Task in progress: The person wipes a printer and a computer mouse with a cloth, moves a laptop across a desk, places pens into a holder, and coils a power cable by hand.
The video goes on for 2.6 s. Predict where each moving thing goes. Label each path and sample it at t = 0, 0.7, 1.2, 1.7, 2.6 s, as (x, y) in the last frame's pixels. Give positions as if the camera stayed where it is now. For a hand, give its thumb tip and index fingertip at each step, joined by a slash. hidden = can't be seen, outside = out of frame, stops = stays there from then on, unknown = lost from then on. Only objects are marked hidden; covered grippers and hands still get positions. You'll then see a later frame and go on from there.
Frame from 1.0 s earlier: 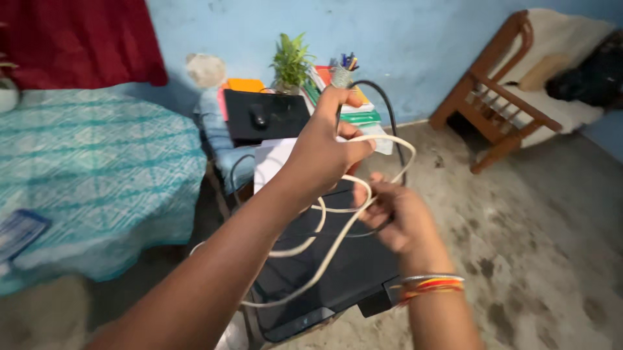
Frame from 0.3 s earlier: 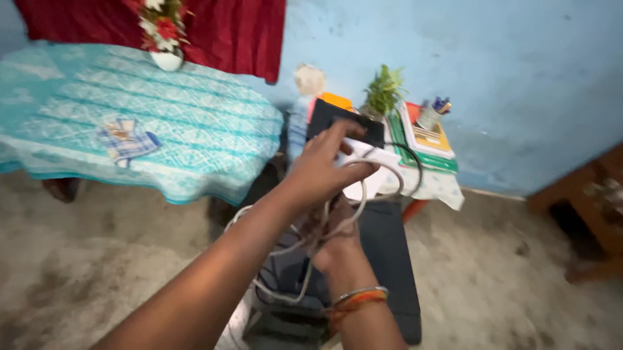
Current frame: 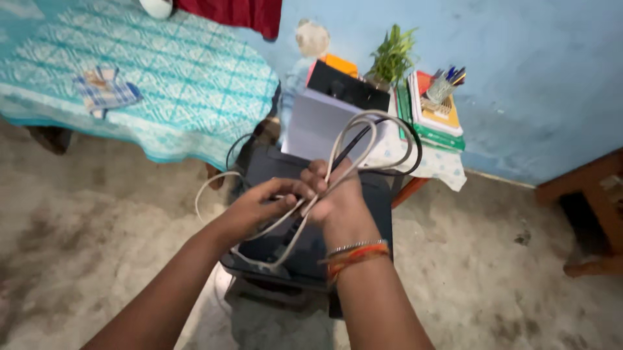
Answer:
bundle of white and black cables: (321, 192) (314, 185) (313, 208) (303, 211) (320, 214)
left hand: (292, 197)/(298, 179) (251, 186)/(218, 175) (221, 164)/(227, 167) (277, 190)/(268, 189) (289, 179)/(267, 184)
right hand: (333, 151)/(327, 173) (336, 151)/(330, 160) (342, 180)/(327, 187) (337, 181)/(347, 200) (369, 189)/(387, 202)

